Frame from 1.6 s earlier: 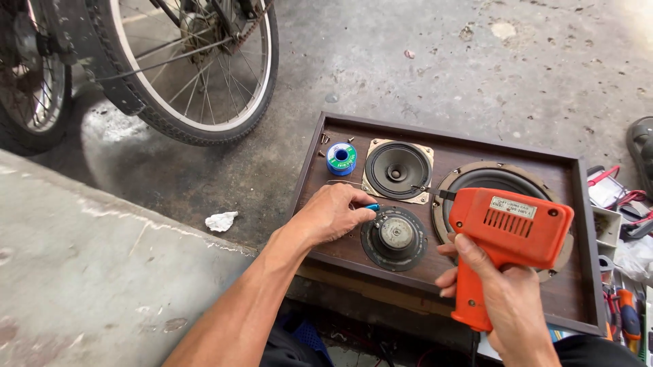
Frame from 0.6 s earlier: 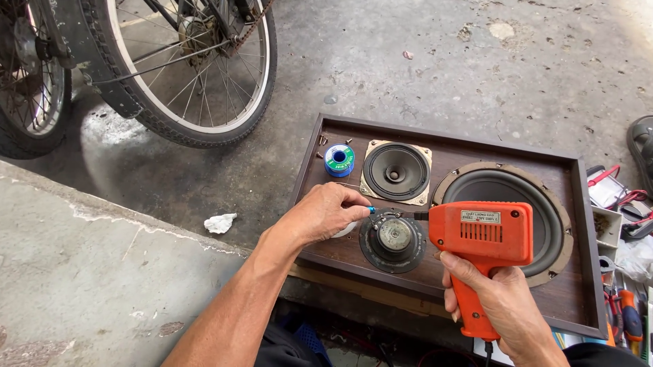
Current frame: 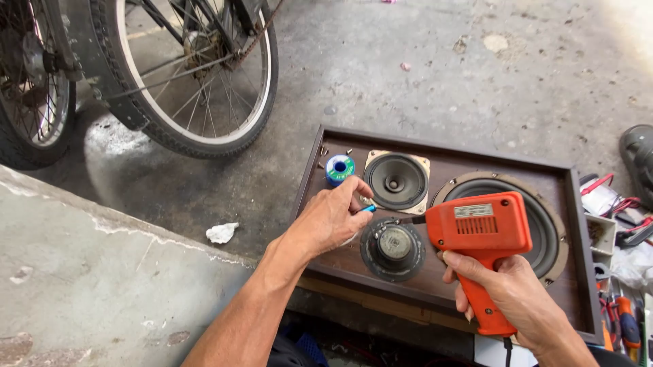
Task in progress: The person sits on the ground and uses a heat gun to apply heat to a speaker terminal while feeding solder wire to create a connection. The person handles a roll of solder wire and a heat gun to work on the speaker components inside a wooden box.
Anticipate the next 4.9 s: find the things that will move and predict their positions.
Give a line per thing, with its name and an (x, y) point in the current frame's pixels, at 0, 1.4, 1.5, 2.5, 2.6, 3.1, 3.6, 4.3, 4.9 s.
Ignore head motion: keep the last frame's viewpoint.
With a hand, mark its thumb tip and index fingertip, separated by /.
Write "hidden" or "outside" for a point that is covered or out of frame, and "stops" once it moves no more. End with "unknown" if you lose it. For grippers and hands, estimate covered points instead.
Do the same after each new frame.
orange soldering gun: (477, 240) (482, 229) (485, 228) (482, 230) (481, 230) (477, 229) (474, 229) (468, 228) (467, 227)
left hand: (367, 213)/(368, 199) (373, 222)/(375, 221) (374, 222)/(377, 221) (373, 224)/(378, 220) (373, 222)/(376, 218) stops
right hand: (444, 251)/(447, 276) (449, 249)/(456, 272) (452, 248)/(458, 270) (449, 251)/(461, 277) (448, 251)/(461, 276) (444, 250)/(454, 272) (441, 250)/(451, 270) (439, 247)/(440, 267) (435, 247)/(447, 272)

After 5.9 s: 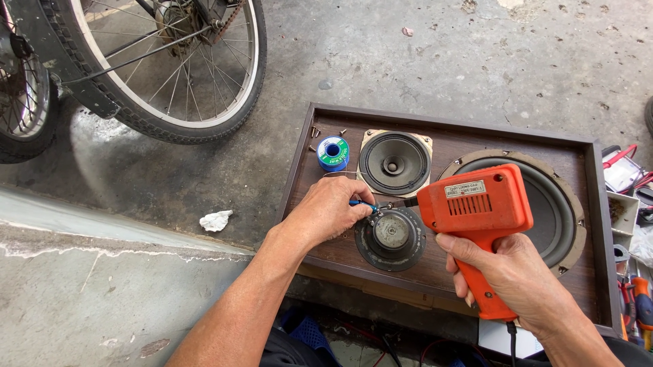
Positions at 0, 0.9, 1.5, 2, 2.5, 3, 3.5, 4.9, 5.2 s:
orange soldering gun: (473, 216) (470, 217) (497, 212) (529, 205) (523, 206) (509, 212) stops
left hand: (368, 210)/(370, 210) (369, 210)/(370, 211) (369, 210)/(370, 211) (369, 210)/(369, 211) (369, 209)/(371, 209) (371, 209)/(372, 208) (370, 209)/(371, 207) (310, 174)/(331, 172) (338, 191)/(344, 164)
right hand: (438, 238)/(449, 264) (436, 241)/(442, 256) (456, 227)/(446, 246) (489, 218)/(471, 222) (484, 219)/(468, 223) (471, 224)/(458, 235) (474, 223)/(461, 230) (473, 228)/(460, 238) (471, 228)/(459, 238)

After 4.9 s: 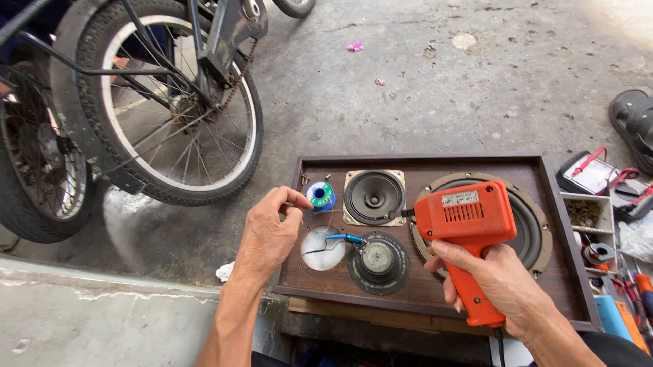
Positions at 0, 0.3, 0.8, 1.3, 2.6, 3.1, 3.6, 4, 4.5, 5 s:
orange soldering gun: (465, 225) (465, 226) (464, 227) (454, 231) (441, 237) stops
left hand: (295, 217)/(312, 213) (323, 229)/(327, 204) (330, 223)/(333, 214) (347, 230)/(346, 238) (349, 233)/(349, 236) (347, 235)/(348, 238) (349, 237)/(349, 237) stops
right hand: (434, 245)/(429, 255) (432, 244)/(427, 255) (432, 247)/(428, 256) (424, 250)/(422, 260) (414, 258)/(425, 279) stops

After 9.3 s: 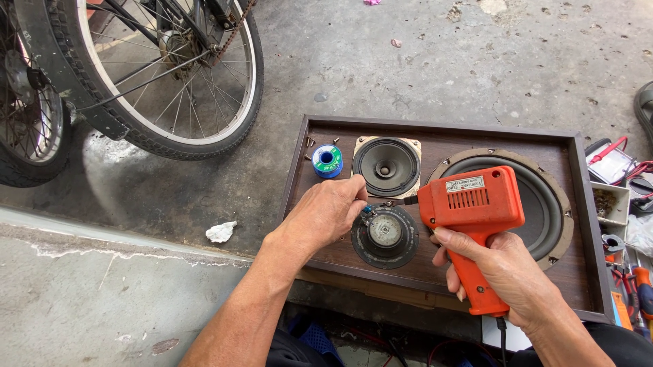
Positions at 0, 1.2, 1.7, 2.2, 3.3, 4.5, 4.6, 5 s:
orange soldering gun: (471, 212) (473, 212) (473, 212) (480, 209) (443, 206) (448, 206) (448, 206) (468, 215)
left hand: (359, 205)/(355, 204) (352, 206)/(349, 212) (355, 210)/(352, 204) (355, 204)/(354, 202) (355, 202)/(358, 200) (346, 205)/(346, 209) (347, 214)/(351, 215) (331, 202)/(331, 211)
right hand: (437, 231)/(434, 249) (437, 233)/(436, 250) (438, 232)/(433, 246) (446, 213)/(433, 205) (406, 210)/(400, 203) (412, 211)/(405, 200) (413, 211)/(406, 199) (428, 225)/(417, 219)

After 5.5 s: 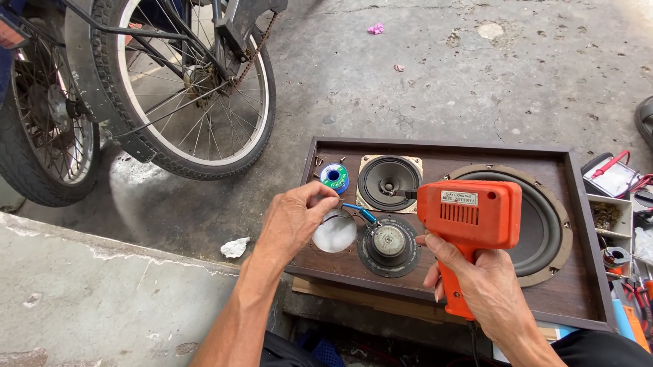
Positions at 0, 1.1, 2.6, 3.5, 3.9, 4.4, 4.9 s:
left hand: (336, 200)/(336, 204) (355, 231)/(353, 231) (364, 215)/(365, 219) (369, 221)/(371, 224) stops
right hand: (430, 235)/(421, 238) (440, 238)/(429, 235) (431, 245)/(422, 254) (431, 251)/(429, 259) (429, 251)/(434, 275) stops

